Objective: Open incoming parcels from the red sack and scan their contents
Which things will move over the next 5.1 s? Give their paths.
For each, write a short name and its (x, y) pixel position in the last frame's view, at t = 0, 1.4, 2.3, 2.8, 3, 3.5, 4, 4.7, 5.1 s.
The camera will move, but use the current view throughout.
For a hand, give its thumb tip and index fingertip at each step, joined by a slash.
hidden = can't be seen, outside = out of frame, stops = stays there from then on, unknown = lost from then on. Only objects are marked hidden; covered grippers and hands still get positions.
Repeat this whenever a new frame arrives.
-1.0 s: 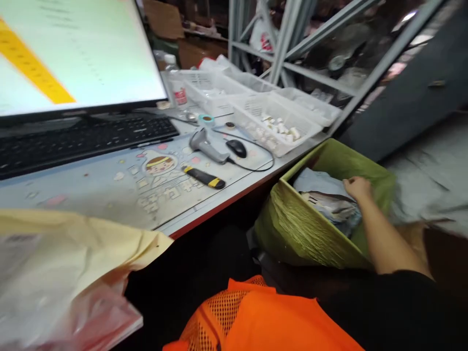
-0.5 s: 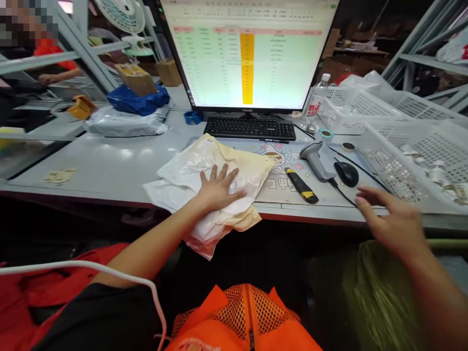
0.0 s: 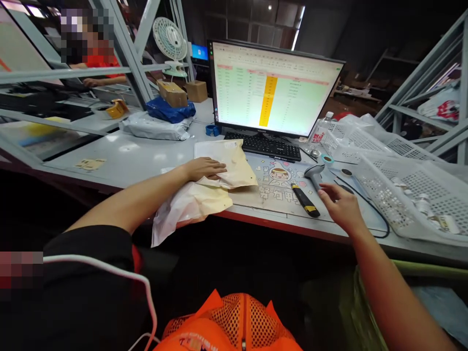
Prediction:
yellow and clear plastic pouch: (225, 164) hidden (177, 176) (177, 176) (177, 176) (180, 174) (183, 141) (241, 185) (240, 185)
yellow and clear plastic pouch: (189, 208) (240, 194) (242, 198) (245, 198) (240, 206) (237, 201) stops
grey barcode scanner: (316, 176) (316, 176) (315, 178) (290, 173) (294, 173) (298, 171) (315, 176) (310, 167) (299, 167)
right hand: (318, 192)/(318, 188) (252, 201)/(253, 187) (311, 184)/(316, 180) (296, 185)/(297, 185) (298, 184)/(298, 185) (303, 185)/(302, 186) (316, 188)/(315, 187) (313, 182)/(313, 179) (303, 181)/(303, 180)

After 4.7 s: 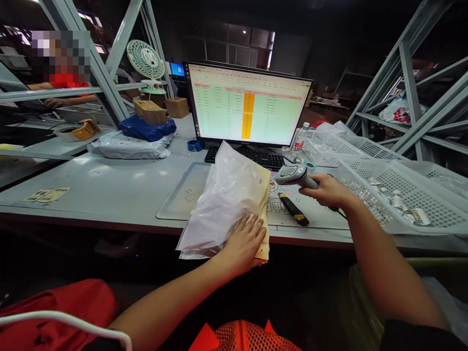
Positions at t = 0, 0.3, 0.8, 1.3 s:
yellow and clear plastic pouch: (228, 200) (227, 200) (153, 200) (119, 198)
yellow and clear plastic pouch: (201, 253) (201, 253) (204, 182) (187, 184)
grey barcode scanner: (295, 176) (285, 177) (301, 184) (305, 190)
left hand: (262, 265)/(266, 231) (259, 265)/(266, 231) (190, 217)/(199, 196) (181, 216)/(183, 193)
right hand: (299, 191)/(299, 188) (290, 191)/(290, 190) (301, 193)/(305, 185) (256, 169)/(263, 161)

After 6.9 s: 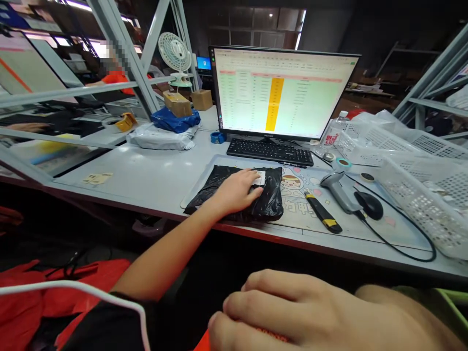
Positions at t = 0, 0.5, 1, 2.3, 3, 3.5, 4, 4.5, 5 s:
grey barcode scanner: (339, 190) (339, 190) hidden (301, 170) (326, 162) (335, 187) stops
black and yellow utility knife: (322, 212) (322, 212) (322, 212) (322, 212) (322, 212) (322, 212) (318, 209) stops
left hand: (262, 192)/(260, 180) (284, 220)/(281, 201) (284, 221)/(281, 202) (285, 221)/(282, 203) (284, 221)/(282, 203) (284, 220)/(282, 202) (284, 221)/(282, 202) (279, 233)/(286, 223) (215, 203)/(223, 193)

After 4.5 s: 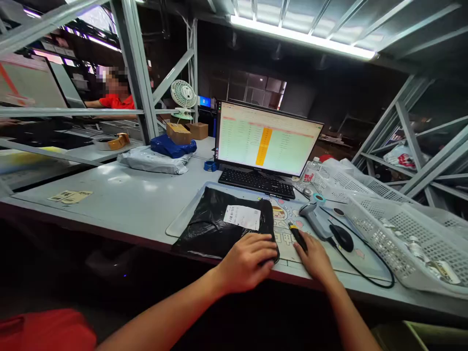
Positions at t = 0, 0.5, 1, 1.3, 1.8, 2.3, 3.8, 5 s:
black plastic parcel: (228, 225) (235, 219) (241, 203) (238, 211) (230, 208) (239, 208) (244, 205) (230, 202)
black and yellow utility knife: (298, 237) (301, 238) (326, 222) (275, 226) (336, 217) hidden (308, 248) (308, 248)
folded yellow and clear pouch: hidden hidden hidden hidden hidden hidden (254, 214) (214, 204)
left hand: (269, 261)/(275, 250) (206, 230)/(215, 220) (237, 182)/(224, 184) (238, 188)/(226, 191) (219, 188)/(208, 194) (243, 194)/(242, 184) (246, 206)/(236, 202) unknown
right hand: (297, 242)/(298, 231) (301, 242)/(299, 233) (323, 231)/(320, 217) (276, 226)/(267, 212) (330, 219)/(328, 211) (288, 223)/(283, 208) (262, 228)/(257, 229) (196, 221)/(207, 222)

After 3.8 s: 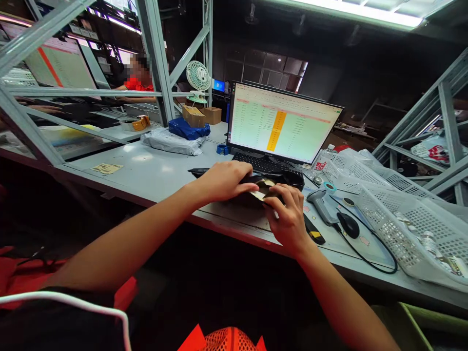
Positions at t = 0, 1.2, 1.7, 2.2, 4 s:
black plastic parcel: (252, 181) (240, 179) (225, 186) (243, 190) (235, 199)
folded yellow and clear pouch: (261, 190) (225, 180) (230, 188) (222, 190) (240, 214)
right hand: (268, 202)/(263, 203) (209, 192)/(219, 196) (225, 214)/(229, 216) (194, 205)/(198, 201) (261, 221)/(254, 207)

